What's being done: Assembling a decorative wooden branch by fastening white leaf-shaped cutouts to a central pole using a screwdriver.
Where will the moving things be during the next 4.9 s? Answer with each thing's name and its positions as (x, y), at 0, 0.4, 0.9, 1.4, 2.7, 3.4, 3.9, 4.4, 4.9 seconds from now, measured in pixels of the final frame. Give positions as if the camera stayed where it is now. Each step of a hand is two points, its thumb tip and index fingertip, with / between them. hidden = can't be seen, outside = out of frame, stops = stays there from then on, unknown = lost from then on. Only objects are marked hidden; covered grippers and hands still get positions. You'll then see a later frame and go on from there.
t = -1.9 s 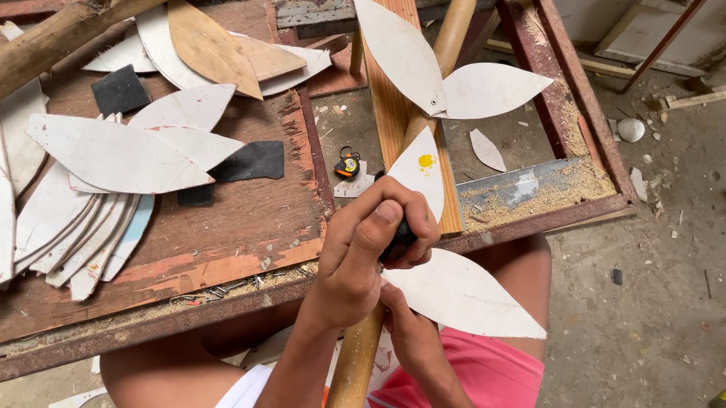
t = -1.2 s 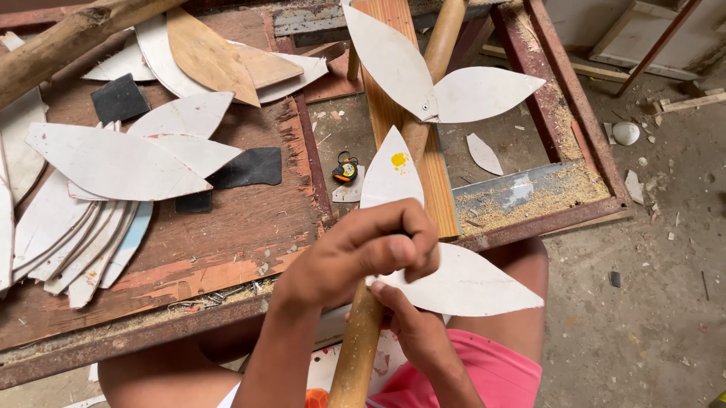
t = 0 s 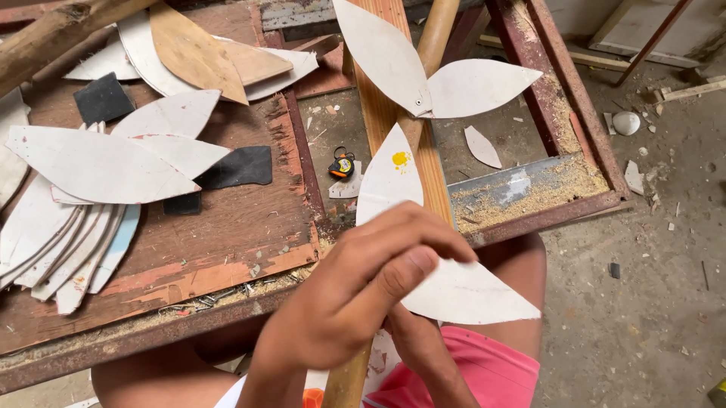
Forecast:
black-handled screwdriver: (375, 256) (373, 262) (386, 276) (390, 259) (382, 239) (424, 271) (375, 239) (398, 236) (407, 262)
left hand: (424, 252)/(461, 269) (367, 241)/(394, 271) (419, 249)/(413, 283) (388, 229)/(412, 256) (395, 196)/(411, 247) (405, 260)/(446, 268) (357, 219)/(395, 239) (425, 197)/(418, 250) (387, 244)/(428, 263)
right hand: (369, 289)/(368, 303) (371, 287)/(376, 298) (370, 286)/(364, 281) (374, 292)/(393, 318) (372, 285)/(356, 296) (391, 371)/(393, 378) (384, 287)/(378, 292) (370, 286)/(364, 297) (387, 288)/(385, 314)

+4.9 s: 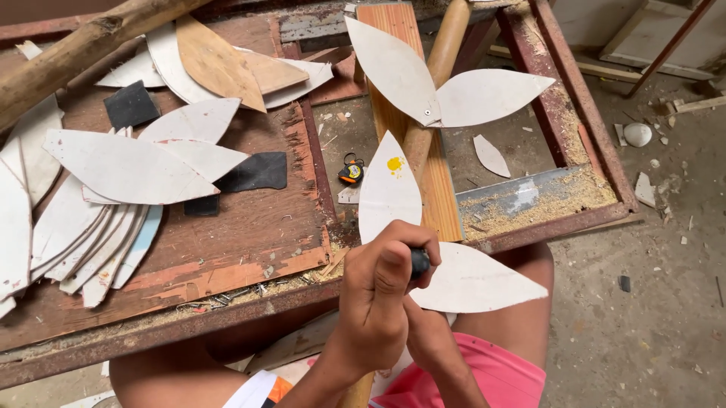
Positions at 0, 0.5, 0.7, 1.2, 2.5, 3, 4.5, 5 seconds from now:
black-handled screwdriver: (416, 264) (473, 276) (446, 240) (372, 249) (376, 263) (378, 259) (380, 258) (384, 254)
left hand: (398, 246)/(435, 266) (475, 243)/(477, 290) (444, 218)/(455, 255) (357, 229)/(384, 243) (354, 234)/(376, 247) (361, 227)/(368, 248) (356, 218)/(387, 245) (384, 204)/(398, 243)
right hand: (395, 291)/(391, 317) (392, 302)/(384, 318) (396, 299)/(382, 320) (379, 285)/(385, 299) (381, 286)/(388, 296) (383, 287)/(392, 306) (386, 288)/(397, 301) (383, 291)/(392, 306)

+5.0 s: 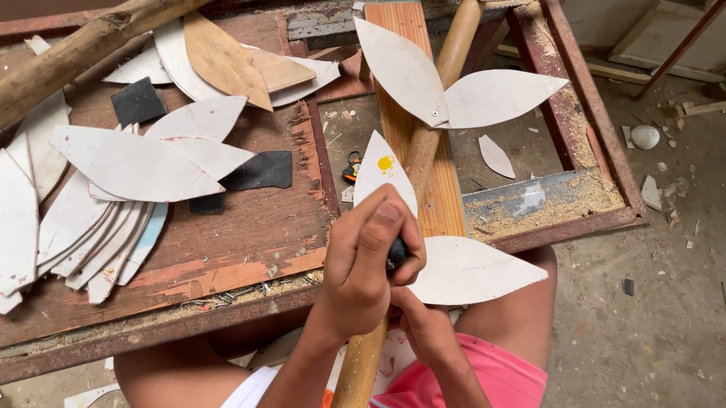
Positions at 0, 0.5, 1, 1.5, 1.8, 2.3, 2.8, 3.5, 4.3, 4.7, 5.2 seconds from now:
black-handled screwdriver: (395, 256) (407, 277) (432, 254) (383, 236) (358, 251) (376, 261) (378, 261) (380, 261) (378, 261) (388, 251) (420, 269)
left hand: (396, 206)/(409, 245) (444, 253)/(423, 284) (426, 256)/(451, 241) (374, 212)/(398, 222) (339, 237)/(347, 232) (388, 264)/(402, 266) (381, 254)/(391, 286) (387, 223)/(395, 252) (358, 231)/(393, 257) (402, 210)/(407, 256) (416, 252)/(431, 272)
right hand: (388, 291)/(397, 306) (387, 290)/(390, 298) (393, 289)/(407, 298) (386, 286)/(383, 287) (384, 286)/(381, 288) (387, 290)/(394, 304) (388, 289)/(389, 301) (384, 289)/(382, 294) (384, 288)/(383, 294) (383, 286)/(383, 299) (388, 287)/(391, 281)

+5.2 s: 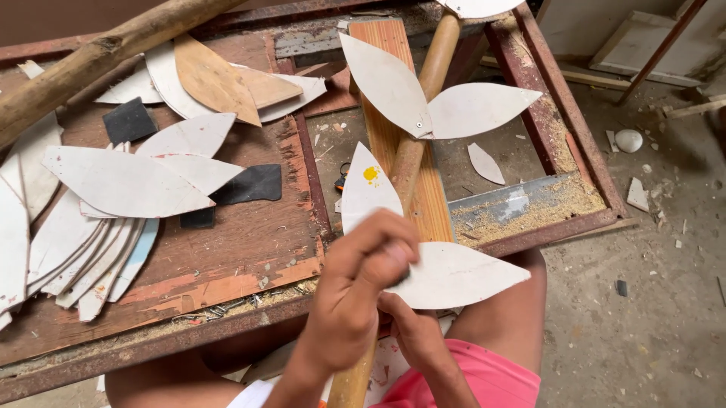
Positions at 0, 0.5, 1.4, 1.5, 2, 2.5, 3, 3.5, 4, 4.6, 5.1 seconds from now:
black-handled screwdriver: (399, 273) (368, 278) (382, 273) (378, 270) (364, 266) (390, 257) (387, 270) (374, 273) (369, 261) (380, 270) (367, 250)
left hand: (395, 257)/(411, 276) (355, 246)/(379, 274) (379, 259)/(393, 254) (358, 252)/(383, 253) (341, 244)/(367, 250) (385, 225)/(410, 266) (372, 234)/(407, 259) (390, 240)/(392, 279) (373, 235)/(374, 273) (363, 252)/(398, 262) (343, 233)/(380, 237)
right hand: (379, 295)/(382, 289) (375, 296)/(382, 303) (374, 295)/(378, 278) (375, 295)/(379, 285) (372, 296)/(367, 303) (373, 296)/(368, 296) (377, 298)/(381, 306) (376, 299)/(371, 294) (374, 296)/(371, 294) (387, 297)/(390, 288) (394, 263)/(401, 280)

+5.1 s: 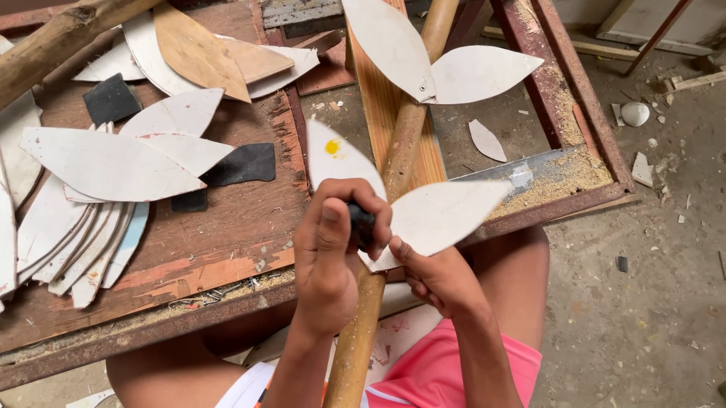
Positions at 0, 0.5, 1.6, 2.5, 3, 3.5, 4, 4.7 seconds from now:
black-handled screwdriver: (362, 226) (353, 219) (397, 231) (400, 238) (418, 245) (430, 248) (442, 251) (392, 239)
left hand: (335, 207)/(375, 212) (321, 200)/(360, 205) (396, 203)/(416, 222) (426, 224)/(439, 237) (441, 214)/(429, 242) (450, 231)/(439, 251) (430, 232)/(432, 246) (411, 210)/(403, 246)
right hand: (393, 241)/(400, 259) (392, 241)/(397, 271) (390, 248)/(401, 272) (387, 242)/(405, 265) (382, 246)/(406, 269) (387, 256)/(399, 270) (398, 275)/(396, 254) (384, 254)/(395, 277)

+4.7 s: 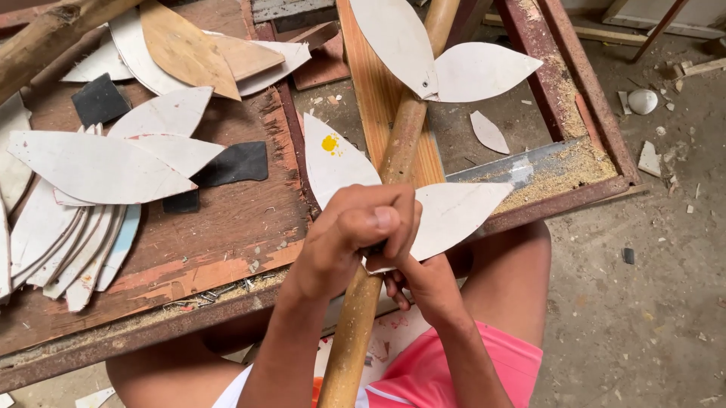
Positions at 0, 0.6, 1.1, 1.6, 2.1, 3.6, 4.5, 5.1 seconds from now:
black-handled screwdriver: (374, 247) (389, 243) (408, 275) (403, 278) (387, 267) (412, 273) (439, 282) (431, 276)
wooden pole with white leaf cutouts: (396, 175) (394, 174) (371, 197) (386, 199) (383, 184) (384, 193) (390, 187) (395, 178)
left hand: (393, 217)/(388, 253) (413, 200)/(414, 251) (384, 292)/(419, 260) (385, 337)/(374, 325) (382, 327)/(375, 317) (378, 323)/(367, 320) (381, 322)/(371, 316) (385, 315)/(369, 317)
right hand: (377, 255)/(389, 278) (391, 267)/(406, 318) (469, 302)/(410, 260) (455, 284)/(440, 268) (456, 268)/(445, 281) (421, 303)/(445, 295) (444, 305)/(451, 286) (441, 288)/(464, 291)

